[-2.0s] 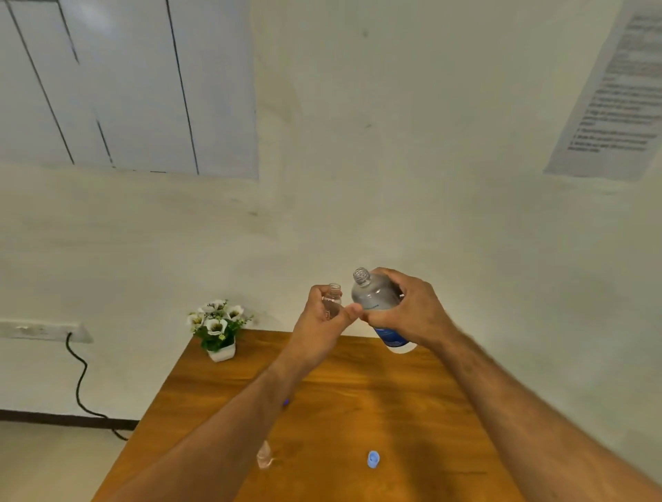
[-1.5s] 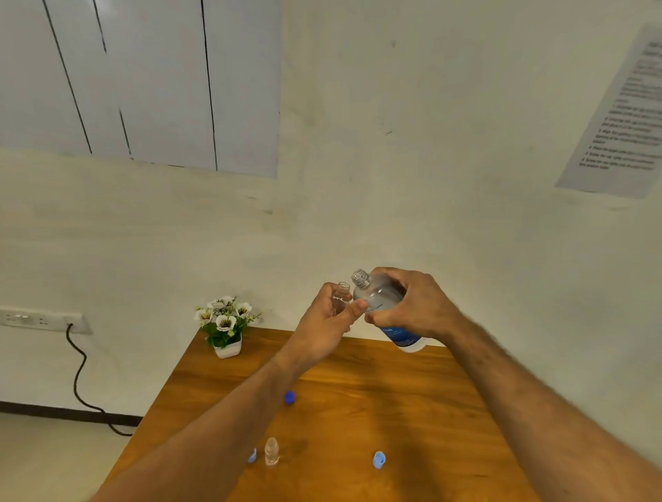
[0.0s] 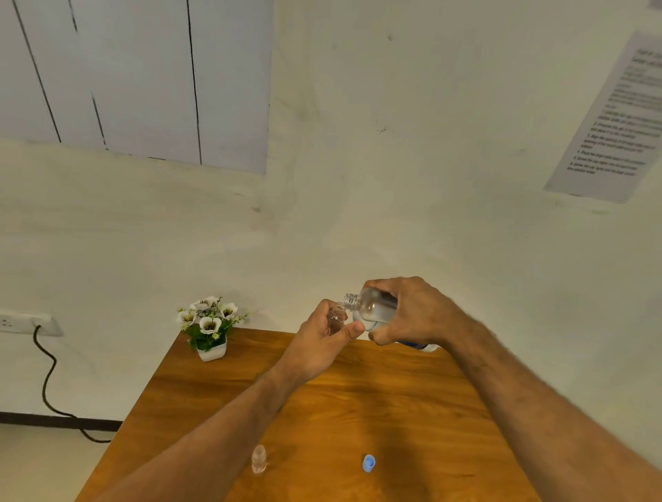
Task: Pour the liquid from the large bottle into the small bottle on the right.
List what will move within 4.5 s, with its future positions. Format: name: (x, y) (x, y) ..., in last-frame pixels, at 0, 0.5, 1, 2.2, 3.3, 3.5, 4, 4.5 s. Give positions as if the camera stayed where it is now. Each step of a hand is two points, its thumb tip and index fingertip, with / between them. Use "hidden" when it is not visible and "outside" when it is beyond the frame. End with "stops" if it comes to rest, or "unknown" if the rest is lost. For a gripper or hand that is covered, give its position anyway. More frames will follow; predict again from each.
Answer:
large clear bottle with blue label: (391, 316) (389, 320) (389, 326) (392, 337) (395, 343) (396, 345) (398, 346) (400, 350)
small clear bottle: (336, 319) (334, 327) (335, 334) (337, 345) (339, 352) (340, 352) (342, 353) (343, 357)
left hand: (363, 319)/(349, 317) (361, 326)/(346, 327) (361, 335)/(346, 336) (365, 346)/(350, 345) (369, 354)/(352, 353) (370, 357)/(353, 355) (372, 357)/(356, 356) (375, 362)/(359, 357)
right hand: (371, 337)/(361, 299) (371, 344)/(362, 298) (369, 351)/(361, 299) (374, 362)/(364, 306) (376, 369)/(367, 312) (377, 371)/(367, 319) (377, 372)/(369, 314) (380, 378)/(370, 320)

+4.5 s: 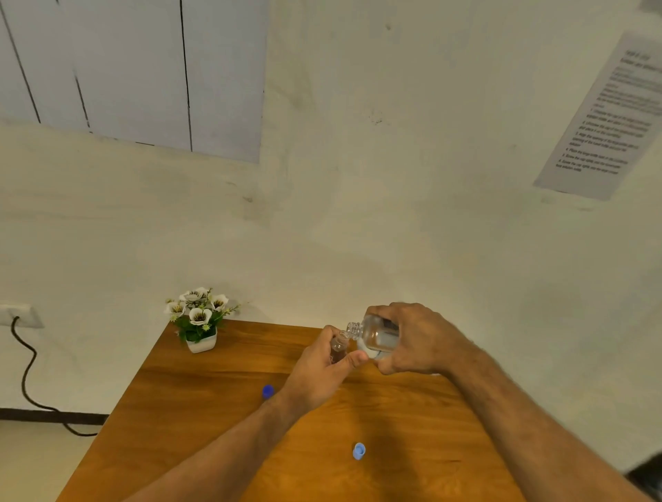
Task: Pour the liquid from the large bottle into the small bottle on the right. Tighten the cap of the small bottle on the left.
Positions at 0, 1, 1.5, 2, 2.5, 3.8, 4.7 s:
large clear bottle with blue label: (394, 340) (372, 354) (349, 354) (347, 360) (342, 360) (339, 369) (339, 369)
small clear bottle: (338, 347) (331, 374) (336, 420) (344, 441) stops
left hand: (370, 351)/(353, 347) (346, 378)/(343, 376) (351, 426)/(348, 409) (356, 450)/(355, 429) (353, 452)/(354, 428) (291, 445)/(297, 411) (228, 460)/(239, 426)
right hand: (374, 367)/(365, 311) (354, 354)/(373, 322) (336, 358)/(353, 333) (334, 365)/(352, 342) (329, 366)/(346, 343) (334, 391)/(331, 376) (241, 466)/(257, 428)

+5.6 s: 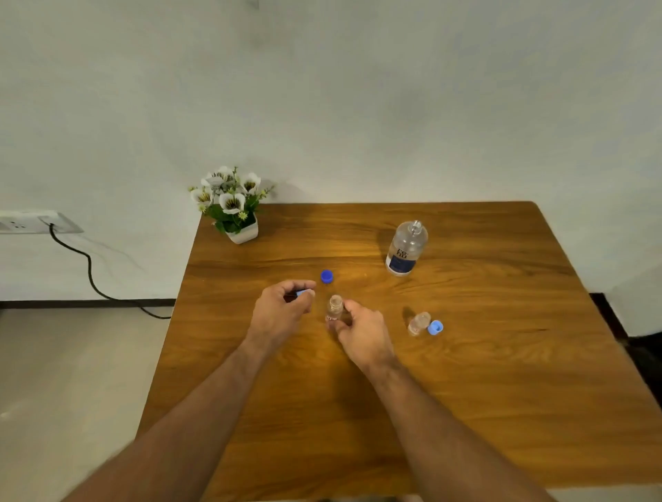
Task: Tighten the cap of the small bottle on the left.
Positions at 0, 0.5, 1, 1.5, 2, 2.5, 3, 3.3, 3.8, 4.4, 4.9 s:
small clear bottle: (334, 312) (386, 159) outside outside outside outside outside outside outside outside (358, 196)
small light blue cap: (303, 294) (354, 118) outside outside hidden outside outside outside outside outside (357, 170)
left hand: (313, 292)/(317, 285) (375, 115)/(354, 89) outside outside unknown
right hand: (330, 320)/(332, 298) (373, 163)/(372, 169) outside outside outside outside outside outside outside outside (349, 206)/(358, 182)

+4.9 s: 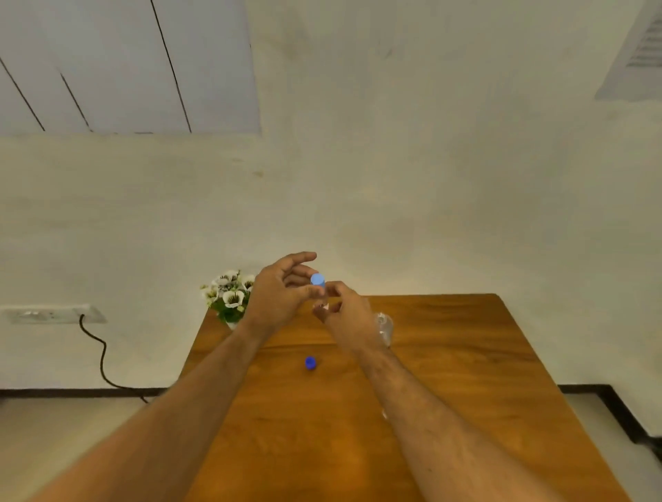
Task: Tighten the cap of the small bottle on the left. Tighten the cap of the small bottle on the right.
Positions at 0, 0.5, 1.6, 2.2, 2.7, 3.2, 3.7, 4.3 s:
small clear bottle: hidden (389, 409) (389, 409) (389, 409) (391, 408) (411, 380) (427, 386) (414, 286)
small clear bottle: (320, 297) (312, 389) (299, 417) stops
small light blue cap: hidden (406, 412) (406, 412) (406, 412) (406, 412) (406, 412) (407, 407) (384, 273)
small light blue cap: (318, 279) (311, 378) (298, 407) stops
left hand: (319, 290)/(315, 256) (315, 390)/(313, 353) (330, 399)/(309, 383) (371, 424)/(360, 401) (374, 421)/(355, 395) (404, 421)/(390, 385) (416, 408)/(414, 397) (387, 274)/(396, 265)
right hand: (312, 305)/(320, 287) (308, 397)/(313, 384) (329, 401)/(327, 385) (403, 425)/(405, 386) (389, 417)/(388, 390) (408, 388)/(407, 367) (424, 394)/(424, 373) (407, 284)/(403, 292)

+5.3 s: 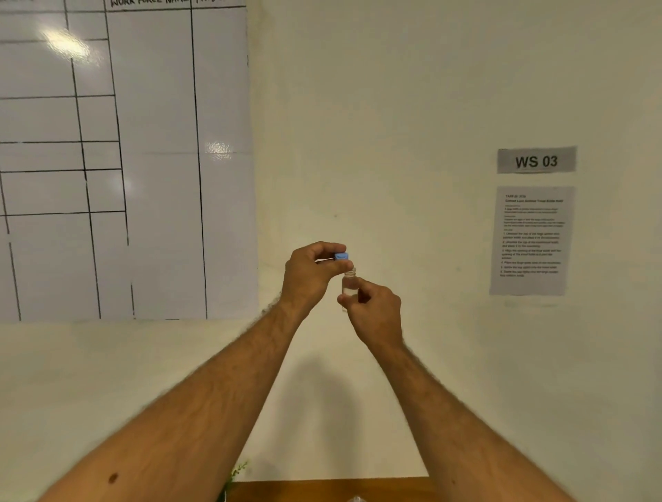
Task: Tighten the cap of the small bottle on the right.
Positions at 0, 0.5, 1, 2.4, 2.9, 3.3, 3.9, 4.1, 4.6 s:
small clear bottle: (350, 288) (351, 292) (350, 293) (350, 301) (356, 309) (362, 343) outside outside outside
small light blue cap: (341, 257) (346, 261) (350, 269) (348, 279) (355, 286) (363, 323) (369, 485) outside outside
left hand: (348, 261)/(345, 249) (357, 264)/(348, 255) (360, 278)/(360, 262) (355, 284)/(350, 267) (365, 290)/(355, 271) (369, 331)/(358, 301) (375, 493)/(370, 459) outside outside
right hand: (345, 292)/(346, 282) (342, 298)/(346, 286) (342, 300)/(344, 286) (343, 308)/(340, 299) (351, 321)/(347, 311) (357, 358)/(354, 338) outside/(367, 491) outside outside

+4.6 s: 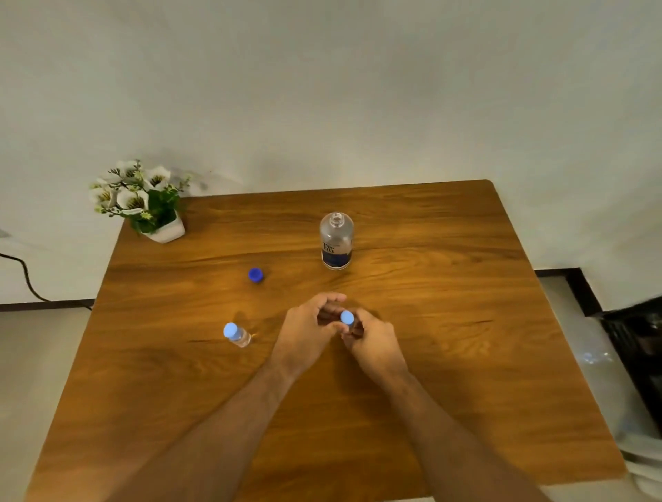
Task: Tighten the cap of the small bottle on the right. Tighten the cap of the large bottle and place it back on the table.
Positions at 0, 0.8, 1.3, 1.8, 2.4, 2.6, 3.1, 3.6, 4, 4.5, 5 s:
large clear bottle with blue label: (336, 241) (336, 241) (332, 221) (319, 205) outside hidden hidden hidden hidden hidden hidden
dark blue cap: (255, 274) hidden hidden (281, 212) outside hidden hidden hidden hidden hidden hidden
left hand: (346, 326)/(347, 294) (272, 255)/(279, 238) (258, 263)/(263, 269) (293, 205)/(290, 203) outside outside unknown
right hand: (346, 330)/(345, 315) (331, 262)/(367, 221) (316, 259)/(345, 219) (309, 243)/(333, 208) (252, 100)/(295, 48) outside unknown

